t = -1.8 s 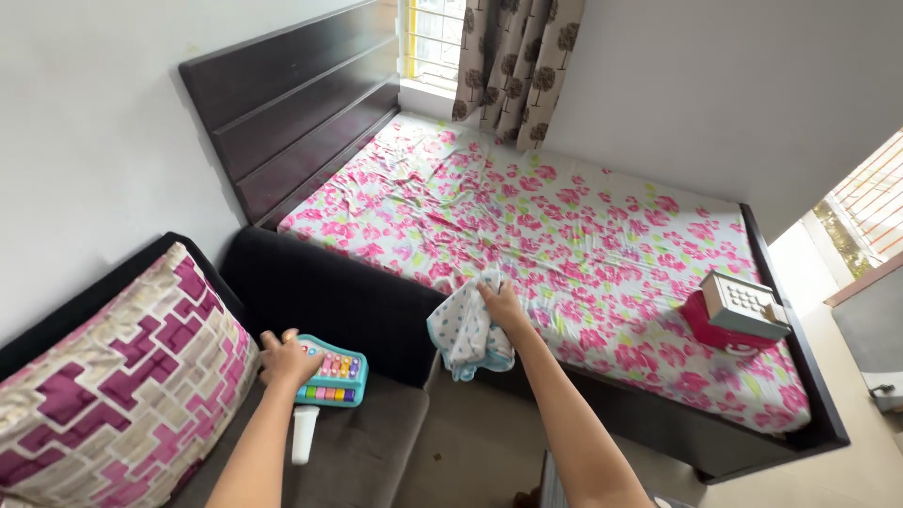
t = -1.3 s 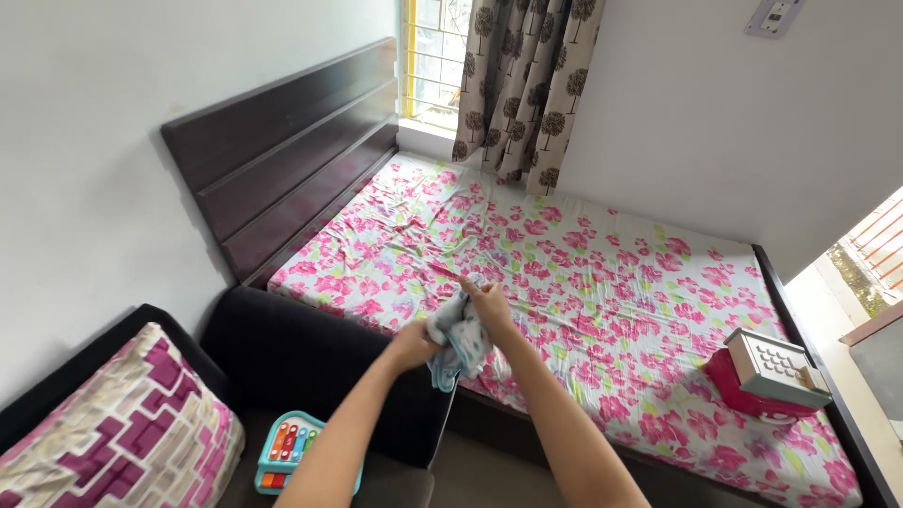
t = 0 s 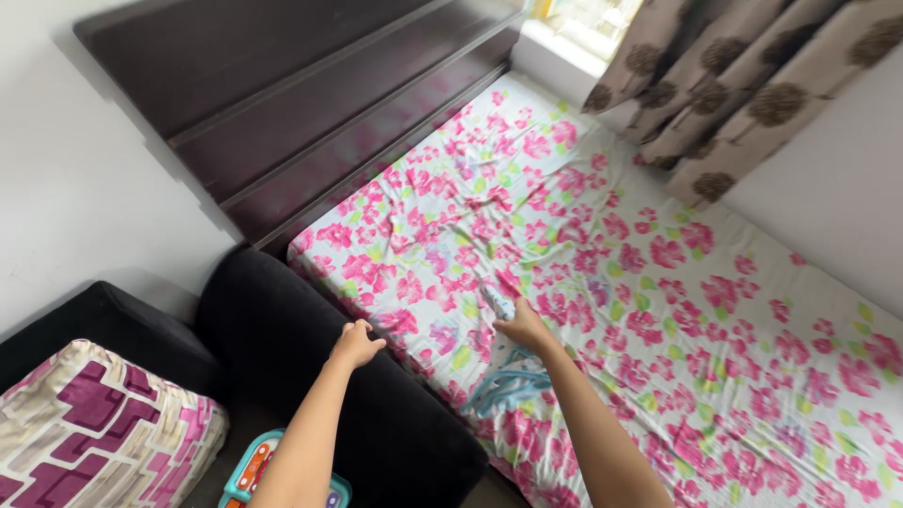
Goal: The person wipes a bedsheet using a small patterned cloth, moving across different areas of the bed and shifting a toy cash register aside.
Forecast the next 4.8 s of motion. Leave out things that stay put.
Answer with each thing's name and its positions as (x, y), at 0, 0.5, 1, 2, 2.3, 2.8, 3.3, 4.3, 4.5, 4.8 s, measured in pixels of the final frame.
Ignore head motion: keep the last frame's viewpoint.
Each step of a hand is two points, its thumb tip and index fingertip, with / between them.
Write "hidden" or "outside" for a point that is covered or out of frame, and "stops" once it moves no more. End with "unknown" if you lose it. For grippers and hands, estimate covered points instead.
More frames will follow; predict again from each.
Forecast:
white cloth with blue dots and trim: (508, 364) (391, 248) (364, 210) (477, 182) (375, 217) (560, 203) (397, 176) (492, 159) (575, 184) (578, 198)
left hand: (382, 342)/(366, 326) (355, 317)/(337, 293) (346, 280)/(327, 256) (399, 275)/(365, 231) (404, 275)/(366, 234) (410, 238)/(354, 221) (409, 213)/(388, 198) (403, 209)/(407, 195) stops
right hand: (496, 324)/(516, 306) (414, 236)/(410, 208) (348, 258)/(363, 216) (450, 208)/(462, 187) (400, 246)/(385, 231) (544, 210)/(561, 196) (421, 200)/(409, 181) (485, 173)/(476, 158) (569, 205)/(566, 191) (583, 202)/(592, 186)

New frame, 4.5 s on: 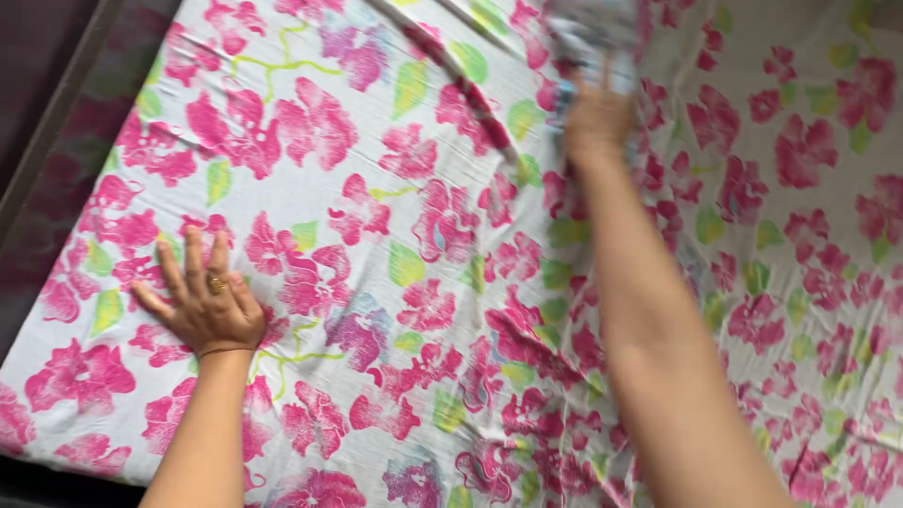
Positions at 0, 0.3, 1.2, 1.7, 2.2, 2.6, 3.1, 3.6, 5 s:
white cloth with blue dots and trim: (593, 45) (613, 100) (685, 247) (518, 312) (565, 335) (436, 396) (701, 389) (635, 442) (774, 341)
left hand: (233, 273)/(223, 231) (236, 273)/(218, 232) (331, 386)/(251, 364) (335, 406)/(278, 377) (344, 421)/(314, 405) (313, 463)/(293, 439) (349, 478)/(301, 480) (315, 469)/(300, 451) (416, 380)/(361, 382)
right hand: (583, 102)/(570, 65) (626, 110)/(646, 65) (606, 283)/(632, 248) (550, 366)/(555, 343) (510, 413)/(516, 390) (493, 427)/(494, 397) (615, 435)/(642, 403) outside/(659, 483) (707, 350)/(743, 327)

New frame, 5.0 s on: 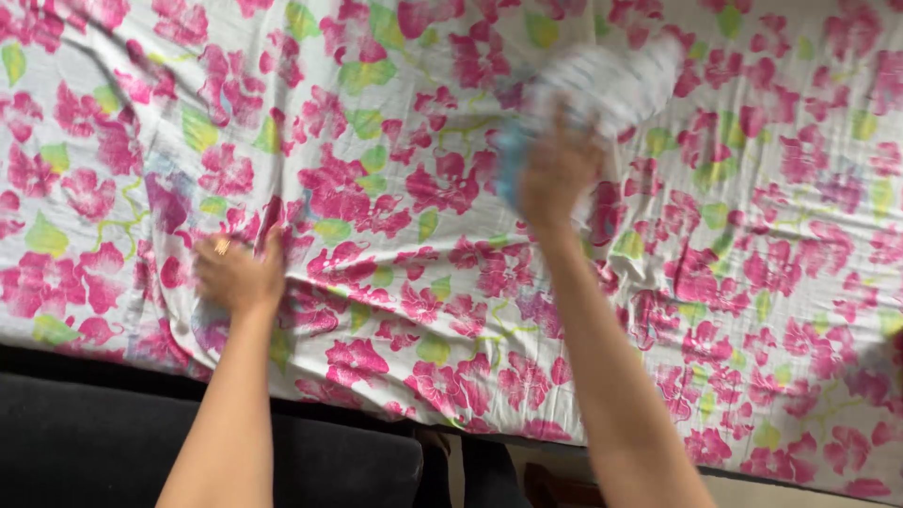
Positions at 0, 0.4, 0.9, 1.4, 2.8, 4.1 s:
white cloth with blue dots and trim: (586, 102) (257, 186) (673, 55) (498, 138) (498, 219) (833, 480)
left hand: (272, 232)/(219, 240) (255, 230)/(228, 218) (348, 194)/(306, 173) (398, 207)/(366, 170) (425, 298)/(379, 245) (618, 390)/(642, 363)
right hand: (529, 135)/(549, 95) (320, 220)/(291, 206) (628, 93)/(652, 56) (537, 199)/(535, 170) (480, 304)/(479, 271) (773, 479)/(804, 468)

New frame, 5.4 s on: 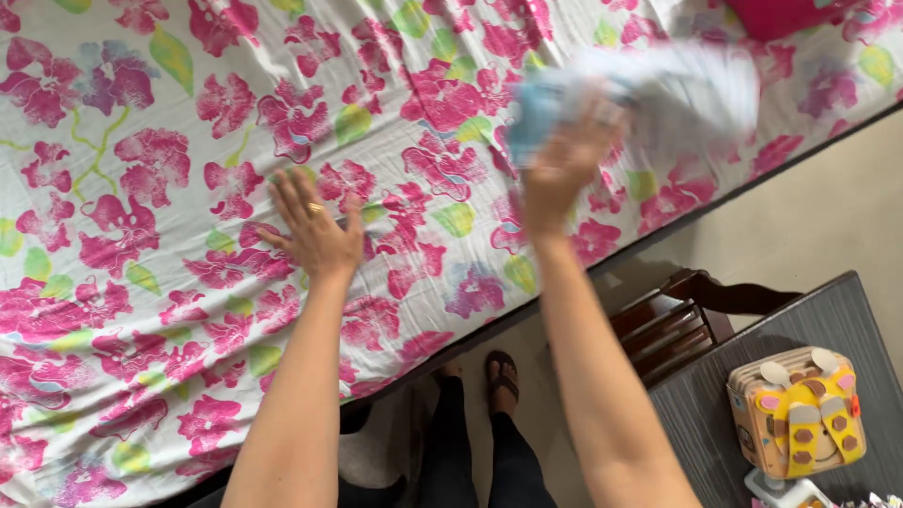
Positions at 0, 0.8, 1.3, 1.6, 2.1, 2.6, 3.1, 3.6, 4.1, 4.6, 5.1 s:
white cloth with blue dots and trim: (642, 102) (110, 123) outside outside outside outside outside outside outside outside outside
left hand: (354, 196)/(294, 169) (163, 214)/(133, 213) (146, 203)/(124, 203) (121, 181)/(87, 173) outside outside outside outside outside outside outside
right hand: (561, 130)/(585, 90) (166, 148)/(122, 119) (57, 99)/outside (58, 106)/outside (72, 116)/outside outside outside outside outside outside outside

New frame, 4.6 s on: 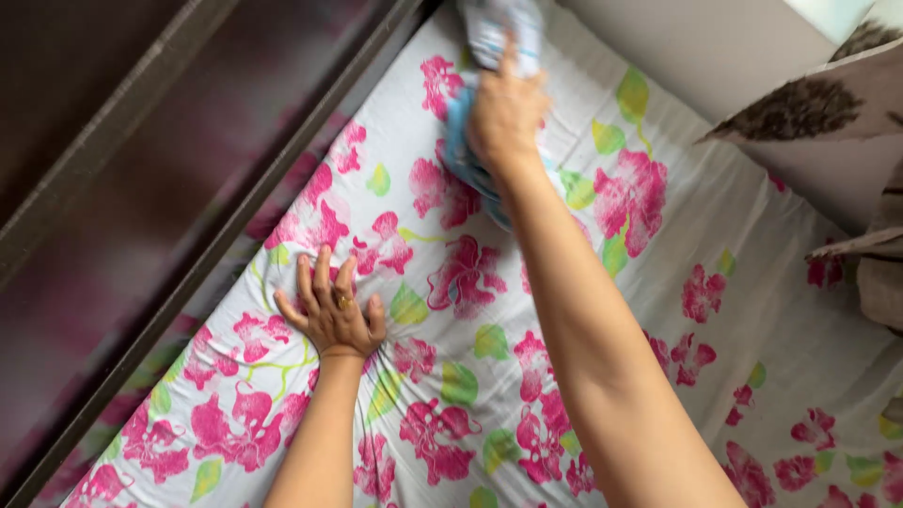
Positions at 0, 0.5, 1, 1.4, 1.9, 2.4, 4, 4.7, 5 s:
white cloth with blue dots and trim: (491, 71) (494, 76) (485, 105) (721, 226) (433, 120) (563, 123) (598, 256) (604, 247) (551, 201)
left hand: (374, 291)/(352, 257) (383, 292)/(362, 258) (397, 290)/(373, 257) (395, 293)/(371, 261) (405, 295)/(380, 261) (390, 297)/(368, 263) (473, 255)/(463, 249) (469, 256)/(466, 252) (459, 260)/(462, 244)
right hand: (493, 91)/(492, 69) (479, 95)/(477, 87) (475, 114)/(459, 76) (693, 247)/(717, 209) (420, 147)/(413, 128) (552, 144)/(562, 134) (600, 215)/(599, 224) (560, 220)/(559, 193) (531, 262)/(521, 237)

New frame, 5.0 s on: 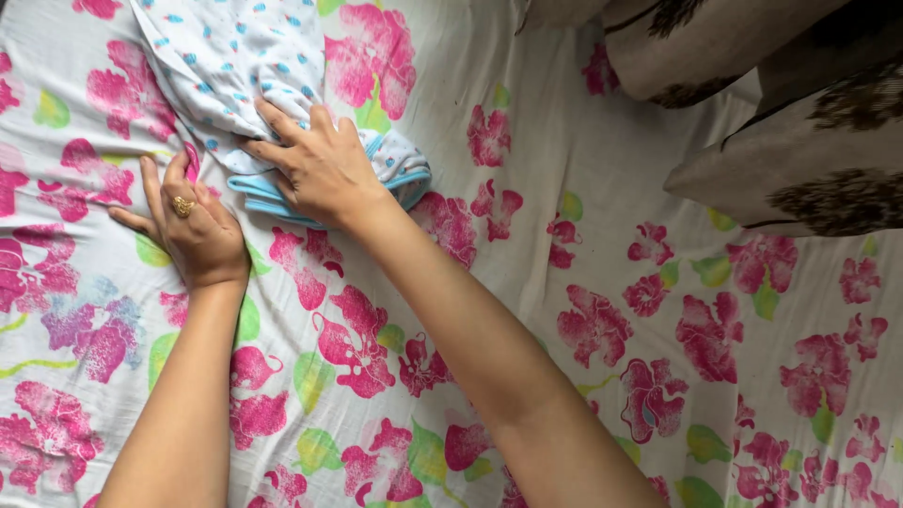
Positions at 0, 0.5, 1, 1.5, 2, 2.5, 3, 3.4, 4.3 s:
white cloth with blue dots and trim: (261, 85) (561, 149) (250, 152) (635, 210) (379, 209) (516, 247) (708, 239) (675, 195) (488, 202)
left hand: (198, 193)/(193, 173) (161, 214)/(147, 204) (153, 204)/(130, 195) (241, 196)/(206, 196) (231, 231)/(228, 211) (205, 223)/(211, 214) (131, 232)/(128, 216) (400, 188)/(377, 168) (370, 166)/(368, 160)
right hand: (276, 168)/(247, 142) (549, 133)/(559, 94) (337, 187)/(302, 165) (653, 185)/(656, 153) (427, 262)/(423, 256) (524, 257)/(524, 225) (687, 291)/(690, 256) (669, 202)/(690, 169) (500, 153)/(501, 115)

